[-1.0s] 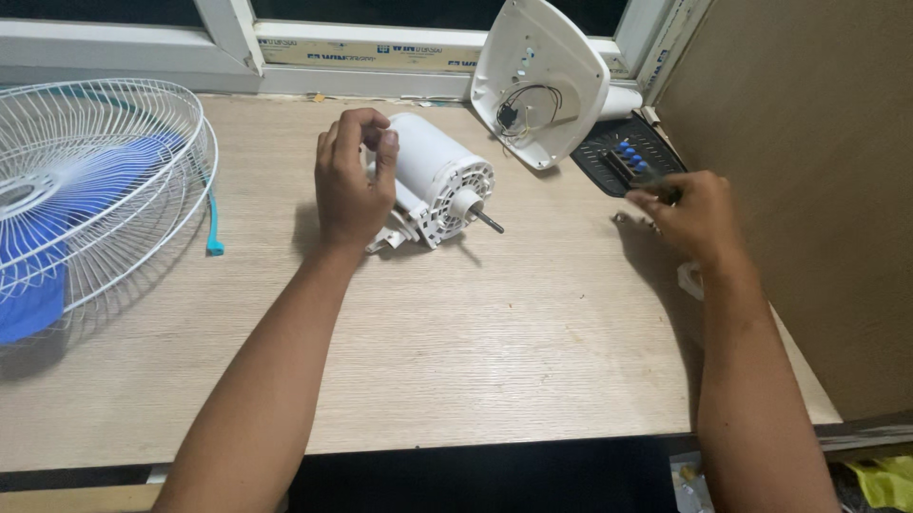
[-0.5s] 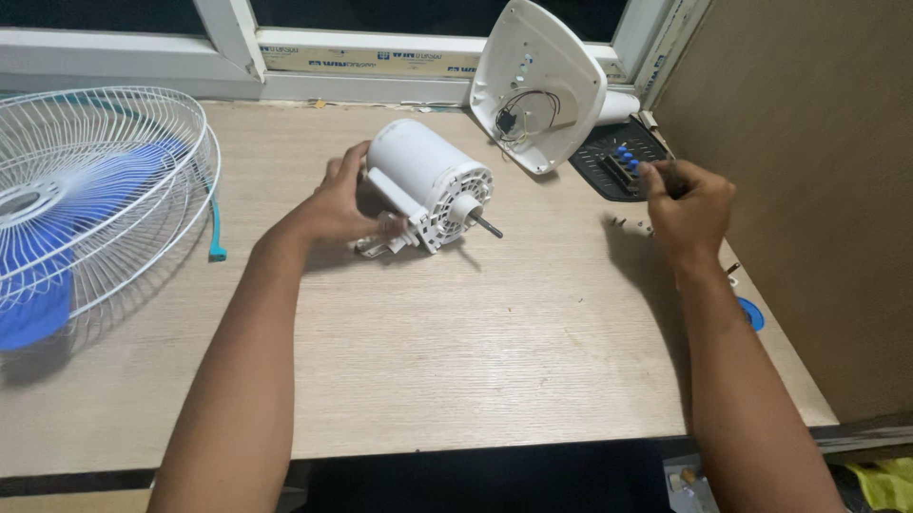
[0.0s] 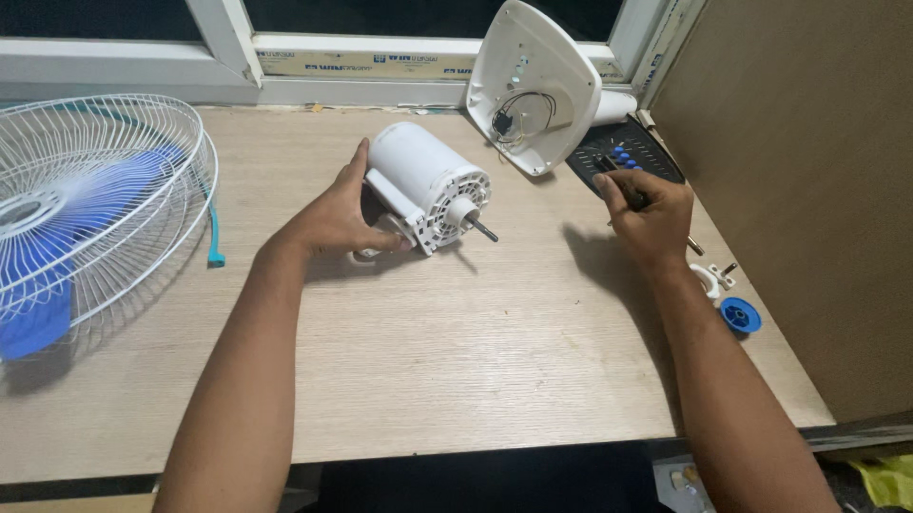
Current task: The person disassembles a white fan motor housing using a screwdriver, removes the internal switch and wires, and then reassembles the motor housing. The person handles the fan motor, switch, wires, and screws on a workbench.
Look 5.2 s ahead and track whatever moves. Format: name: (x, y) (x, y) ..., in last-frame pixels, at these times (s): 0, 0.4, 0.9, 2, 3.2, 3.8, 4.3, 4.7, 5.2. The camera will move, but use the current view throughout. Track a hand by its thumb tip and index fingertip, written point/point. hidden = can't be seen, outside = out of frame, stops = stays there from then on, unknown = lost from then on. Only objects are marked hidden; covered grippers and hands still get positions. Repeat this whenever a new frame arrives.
white fan motor housing: (425, 187) (430, 188) (457, 171) (425, 185) (418, 180) (414, 168) (408, 151) (401, 132) (395, 123)
green-handled screwdriver: (625, 187) (611, 199) (573, 225) (513, 250) (518, 198) (514, 212) (494, 216) (483, 212) (475, 207)
left hand: (409, 257)/(358, 139) (420, 252)/(367, 132) (444, 195)/(394, 132) (439, 197)/(385, 118) (435, 204)/(373, 132) (431, 202)/(367, 132) (433, 201)/(369, 132) (434, 198)/(365, 126) (426, 189)/(362, 118)
right hand: (601, 175)/(604, 176) (584, 189)/(589, 185) (541, 217)/(529, 199) (480, 250)/(466, 242) (503, 189)/(502, 178) (502, 205)/(499, 197) (482, 210)/(480, 199) (470, 210)/(469, 198) (464, 203)/(463, 195)

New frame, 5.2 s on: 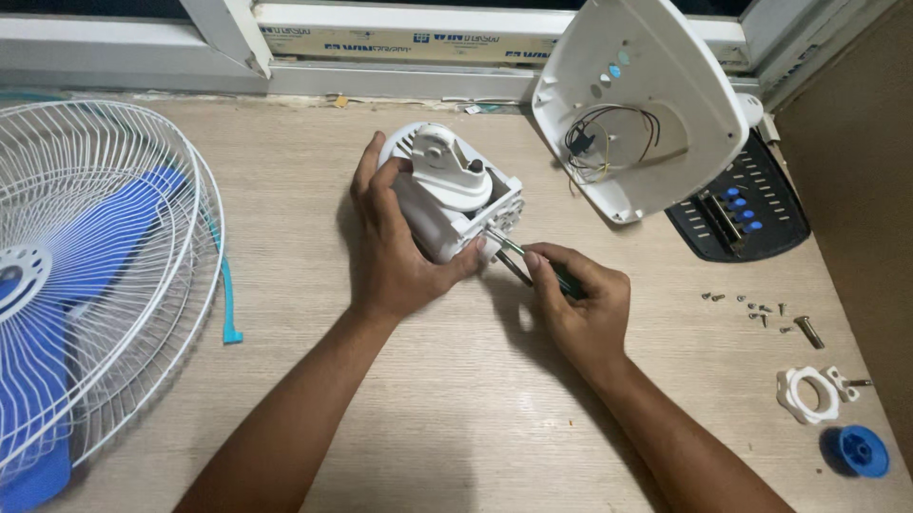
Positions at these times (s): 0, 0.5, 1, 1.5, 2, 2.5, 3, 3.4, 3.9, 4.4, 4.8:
white fan motor housing: (451, 194) (449, 191) (459, 200) (466, 206) (466, 249) (472, 259) (486, 261) (464, 249) (481, 247) (468, 237) (468, 237)
green-handled screwdriver: (544, 265) (531, 256) (522, 259) (539, 261) (586, 294) (608, 290) (750, 79) (772, 118) (570, 153) (526, 148) (509, 143)
left hand: (483, 241)/(404, 155) (476, 238)/(401, 155) (483, 242)/(413, 162) (487, 250)/(429, 169) (455, 222)/(444, 198) (455, 187)/(468, 202) (546, 339)/(449, 228) (467, 310)/(468, 152) (447, 256)/(498, 128) (517, 141)/(533, 107) (458, 101)/(480, 110)
right hand: (530, 260)/(529, 247) (521, 250)/(522, 234) (515, 259)/(523, 250) (533, 259)/(541, 250) (549, 277)/(585, 282) (571, 265)/(594, 268) (741, 72)/(690, 100) (731, 129)/outside (555, 149)/(557, 81) (526, 164)/(512, 86) (491, 171)/(488, 86)

